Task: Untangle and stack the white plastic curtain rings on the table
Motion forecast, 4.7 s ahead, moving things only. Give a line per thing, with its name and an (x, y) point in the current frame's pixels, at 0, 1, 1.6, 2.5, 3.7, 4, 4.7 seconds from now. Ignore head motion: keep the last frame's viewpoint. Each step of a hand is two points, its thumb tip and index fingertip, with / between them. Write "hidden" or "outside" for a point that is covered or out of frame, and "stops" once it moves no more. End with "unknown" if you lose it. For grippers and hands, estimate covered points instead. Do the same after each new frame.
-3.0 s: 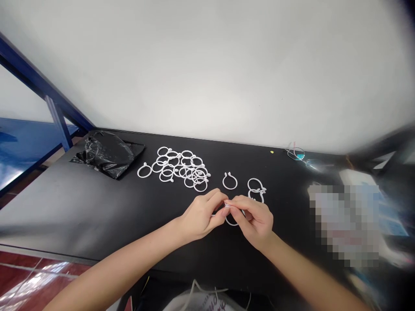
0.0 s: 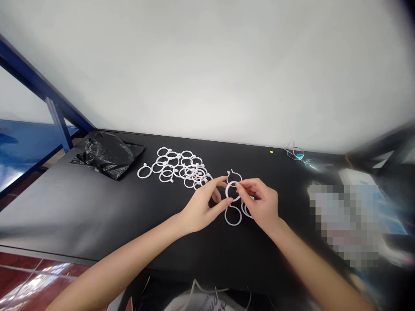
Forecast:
white curtain ring: (234, 179) (234, 179) (234, 180) (224, 187) (219, 205) (207, 184) hidden
white curtain ring: (233, 192) (226, 207) (207, 183) hidden hidden hidden hidden
white curtain ring: (233, 216) (233, 216) (233, 216) (233, 216) (233, 216) (233, 216) (227, 197)
left hand: (231, 200)/(230, 180) (221, 204)/(223, 216) (213, 183)/(213, 180) (217, 183)/(220, 185) (217, 197)/(220, 205) (217, 185)/(211, 180) (222, 193)/(222, 185)
right hand: (237, 186)/(239, 188) (224, 211)/(226, 216) (230, 191)/(229, 188) (228, 200)/(223, 201) (223, 209)/(224, 213) (227, 208)/(229, 197) (231, 192)/(232, 194)

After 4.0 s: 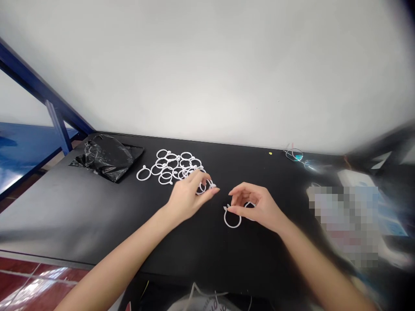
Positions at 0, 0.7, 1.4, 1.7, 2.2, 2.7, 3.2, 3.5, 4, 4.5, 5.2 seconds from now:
white curtain ring: (232, 218) (226, 199) (225, 197) (228, 200) (224, 198) (206, 178) hidden hidden hidden hidden hidden
white curtain ring: (248, 210) (248, 210) (248, 210) (248, 210) (248, 210) (248, 210) (239, 199) (241, 196) (229, 196) (225, 195) (221, 195)
white curtain ring: (251, 213) (251, 213) (251, 213) (251, 213) (251, 213) (251, 213) (240, 201) (242, 198) (232, 200) (230, 196) (236, 193)
left hand: (216, 187)/(210, 182) (221, 195)/(221, 187) (230, 204)/(229, 192) (233, 209)/(235, 190) (232, 205)/(233, 190) (209, 182)/(212, 170) (218, 193)/(222, 192) (220, 200)/(220, 195) (232, 202)/(235, 203) (230, 206)/(225, 206) (219, 188)/(224, 190)
right hand: (227, 210)/(229, 199) (231, 194)/(231, 196) (230, 197)/(227, 195) (230, 196)/(230, 198) (233, 195)/(231, 198) (248, 196)/(252, 192) (240, 194)/(241, 194) (241, 192)/(240, 190) (234, 195)/(235, 190) (236, 194)/(236, 189) (238, 191)/(244, 191)

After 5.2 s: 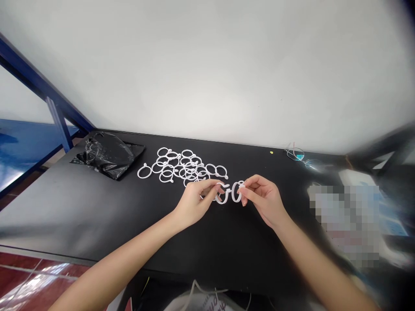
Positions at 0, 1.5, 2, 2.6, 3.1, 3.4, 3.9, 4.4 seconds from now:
white curtain ring: (222, 194) (214, 193) (214, 193) hidden hidden hidden hidden hidden
white curtain ring: (237, 192) (225, 218) (225, 208) (223, 190) (224, 207) (220, 210) (227, 194) (220, 183)
left hand: (221, 187)/(225, 188) (209, 181)/(208, 167) (220, 192)/(220, 181) (217, 184)/(223, 180) (224, 199)/(226, 204) (217, 200)/(219, 210) (227, 202)/(228, 187) (222, 190)/(215, 188)
right hand: (240, 190)/(245, 190) (227, 225)/(229, 208) (227, 205)/(229, 211) (233, 199)/(232, 192) (227, 209)/(222, 214) (225, 213)/(219, 218) (238, 200)/(236, 194) (238, 192)/(235, 185)

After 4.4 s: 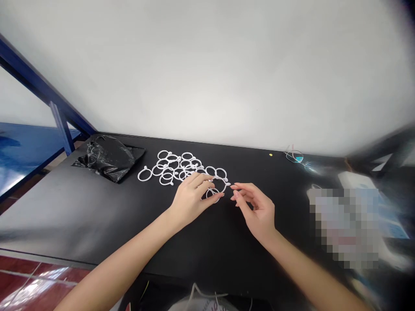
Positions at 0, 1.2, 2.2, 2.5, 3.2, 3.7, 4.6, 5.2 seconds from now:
pile of white curtain rings: (181, 168) (192, 175) (191, 177) (200, 182) (225, 204) (228, 203) (216, 199) (216, 199)
left hand: (221, 192)/(214, 190) (185, 159)/(185, 155) (193, 172)/(192, 151) (204, 180)/(206, 160) (215, 184)/(218, 174) (225, 191)/(221, 190) (194, 172)/(196, 167) (197, 186)/(199, 180)
right hand: (237, 194)/(234, 187) (230, 194)/(226, 190) (194, 191)/(202, 165) (203, 190)/(208, 168) (231, 200)/(231, 184) (232, 198)/(230, 189) (226, 198)/(233, 197) (225, 197)/(230, 196)

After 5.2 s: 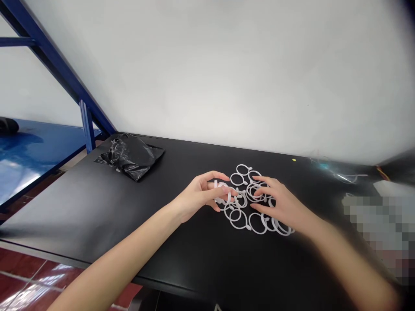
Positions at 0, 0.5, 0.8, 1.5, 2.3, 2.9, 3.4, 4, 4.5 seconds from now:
stack of white curtain rings: (222, 192) (224, 194) (226, 192) (232, 203) (238, 207) (239, 203) (238, 199) (239, 201) (236, 205)
left hand: (231, 188)/(229, 182) (228, 208)/(238, 193) (223, 199)/(238, 183) (246, 219)/(244, 193) (245, 221)/(249, 202) (235, 193)/(242, 192) (235, 193)/(239, 187) (240, 205)/(240, 200) (246, 207)/(241, 191)
right hand: (251, 203)/(256, 202) (258, 194)/(259, 197) (258, 192)/(261, 196) (254, 203)/(254, 196) (250, 215)/(244, 206) (244, 221)/(248, 209) (244, 213)/(244, 203) (250, 202)/(248, 197) (246, 205)/(242, 205)

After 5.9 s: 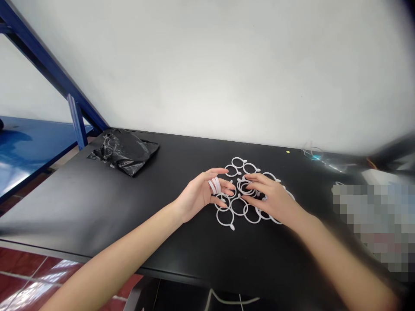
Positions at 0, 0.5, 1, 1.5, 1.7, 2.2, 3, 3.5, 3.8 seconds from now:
stack of white curtain rings: (215, 186) (225, 192) (228, 192) (247, 215) (244, 216) (218, 183) (218, 185) (224, 189) (229, 189)
left hand: (217, 172)/(230, 172) (223, 173)/(242, 175) (214, 168)/(244, 180) (266, 279)/(276, 253) (261, 254)/(279, 252) (207, 161)/(229, 164) (214, 166)/(230, 170) (217, 168)/(238, 174) (226, 181)/(255, 206)
right hand: (244, 195)/(246, 193) (251, 190)/(250, 195) (257, 186)/(252, 185) (236, 212)/(223, 204) (236, 207)/(220, 203) (236, 198)/(230, 198) (248, 190)/(253, 193) (248, 196)/(241, 192) (247, 193)/(240, 183)

